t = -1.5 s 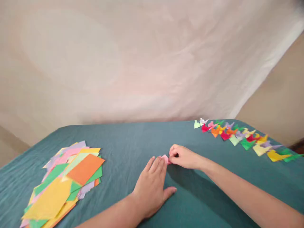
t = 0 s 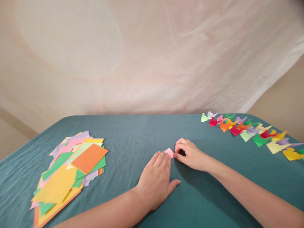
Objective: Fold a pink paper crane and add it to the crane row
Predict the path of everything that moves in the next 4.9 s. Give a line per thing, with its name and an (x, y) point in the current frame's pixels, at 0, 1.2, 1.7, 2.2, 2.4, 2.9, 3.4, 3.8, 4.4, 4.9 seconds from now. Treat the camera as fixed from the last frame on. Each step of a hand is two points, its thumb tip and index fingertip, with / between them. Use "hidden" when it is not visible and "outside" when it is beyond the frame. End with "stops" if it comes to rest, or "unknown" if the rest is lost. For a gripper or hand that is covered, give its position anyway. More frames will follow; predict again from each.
left hand: (181, 182)/(172, 158) (176, 179)/(171, 161) (175, 178)/(172, 160) (176, 176)/(173, 159) stops
right hand: (176, 155)/(177, 157) (177, 161)/(171, 158) (178, 162)/(171, 159) (178, 163)/(171, 159) (178, 162)/(171, 158) (182, 160)/(172, 157) (179, 163)/(171, 159) (180, 163)/(172, 159) (187, 156)/(176, 156) (178, 161)/(170, 158)

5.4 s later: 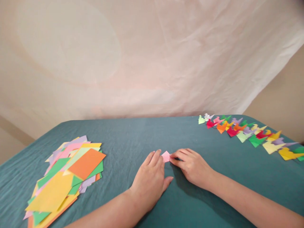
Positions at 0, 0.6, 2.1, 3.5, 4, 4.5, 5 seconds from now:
pink origami paper: (166, 157) (165, 157) (173, 160) (170, 161) (173, 152) stops
left hand: (173, 179)/(166, 161) (165, 163)/(162, 155) (168, 159)/(168, 163) (168, 158)/(167, 151) (168, 164)/(172, 153) (172, 170)/(173, 155) (171, 168)/(172, 155)
right hand: (176, 164)/(170, 163) (175, 163)/(169, 162) (174, 161)/(171, 155) (175, 161)/(172, 164) (179, 158)/(170, 154) (177, 160)/(171, 158) (177, 161)/(170, 159)

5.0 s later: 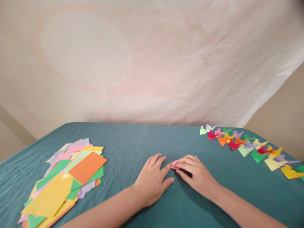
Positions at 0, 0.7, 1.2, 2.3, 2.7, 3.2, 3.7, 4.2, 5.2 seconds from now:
left hand: (173, 179)/(174, 164) (171, 177)/(172, 167) (176, 186)/(177, 168) (178, 189)/(176, 168) stops
right hand: (178, 171)/(172, 169) (180, 166)/(177, 169) (180, 166)/(180, 170) (180, 165)/(181, 169) (179, 165)/(176, 164) (187, 171)/(174, 166) (186, 172)/(174, 167) (185, 174)/(175, 165) (185, 174)/(174, 166)

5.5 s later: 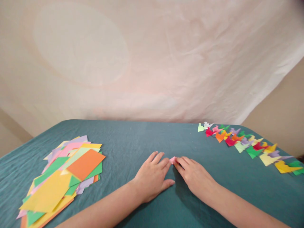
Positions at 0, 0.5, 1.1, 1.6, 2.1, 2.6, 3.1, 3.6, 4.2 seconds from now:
pink origami paper: (173, 160) (174, 161) (171, 161) (171, 162) (172, 161) (172, 161) (172, 161) (176, 159) (179, 157)
left hand: (176, 183)/(174, 162) (175, 182)/(173, 164) (176, 182)/(173, 162) (172, 179)/(168, 164) (168, 171)/(172, 161) (170, 171)/(171, 164) (172, 165)/(171, 160) (176, 163)/(173, 156) (178, 158)/(176, 161)
right hand: (183, 171)/(173, 162) (186, 170)/(176, 165) (180, 168)/(171, 162) (180, 168)/(171, 162) (180, 168)/(171, 162) (181, 167)/(173, 162) (184, 165)/(174, 163) (181, 160)/(178, 149) (180, 158)/(178, 161)

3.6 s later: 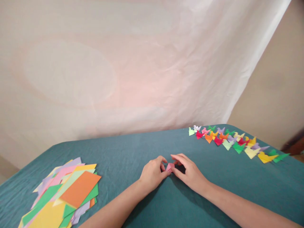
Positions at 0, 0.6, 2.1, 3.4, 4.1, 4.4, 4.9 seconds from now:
left hand: (171, 171)/(168, 165) (172, 167)/(171, 170) (171, 162)/(170, 168) (169, 160)/(169, 164) (172, 165)/(171, 169) stops
right hand: (175, 168)/(170, 157) (173, 166)/(173, 169) (174, 166)/(174, 173) (172, 171)/(173, 176) (174, 167)/(174, 167) (174, 168)/(175, 167) (172, 167)/(171, 168)

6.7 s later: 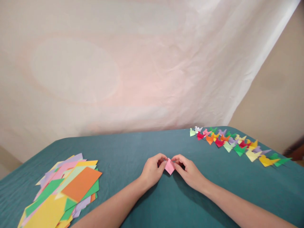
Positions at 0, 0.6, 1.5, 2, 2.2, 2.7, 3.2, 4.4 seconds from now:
left hand: (166, 163)/(169, 162) (167, 165)/(169, 165) (168, 167)/(172, 167) (169, 169)/(173, 165) (169, 169)/(172, 170) stops
right hand: (174, 163)/(172, 164) (175, 166)/(171, 169) (176, 169)/(172, 168) (176, 169)/(175, 167) (176, 170)/(175, 167) (176, 169)/(174, 164) (177, 166)/(176, 163) (176, 166)/(175, 163)

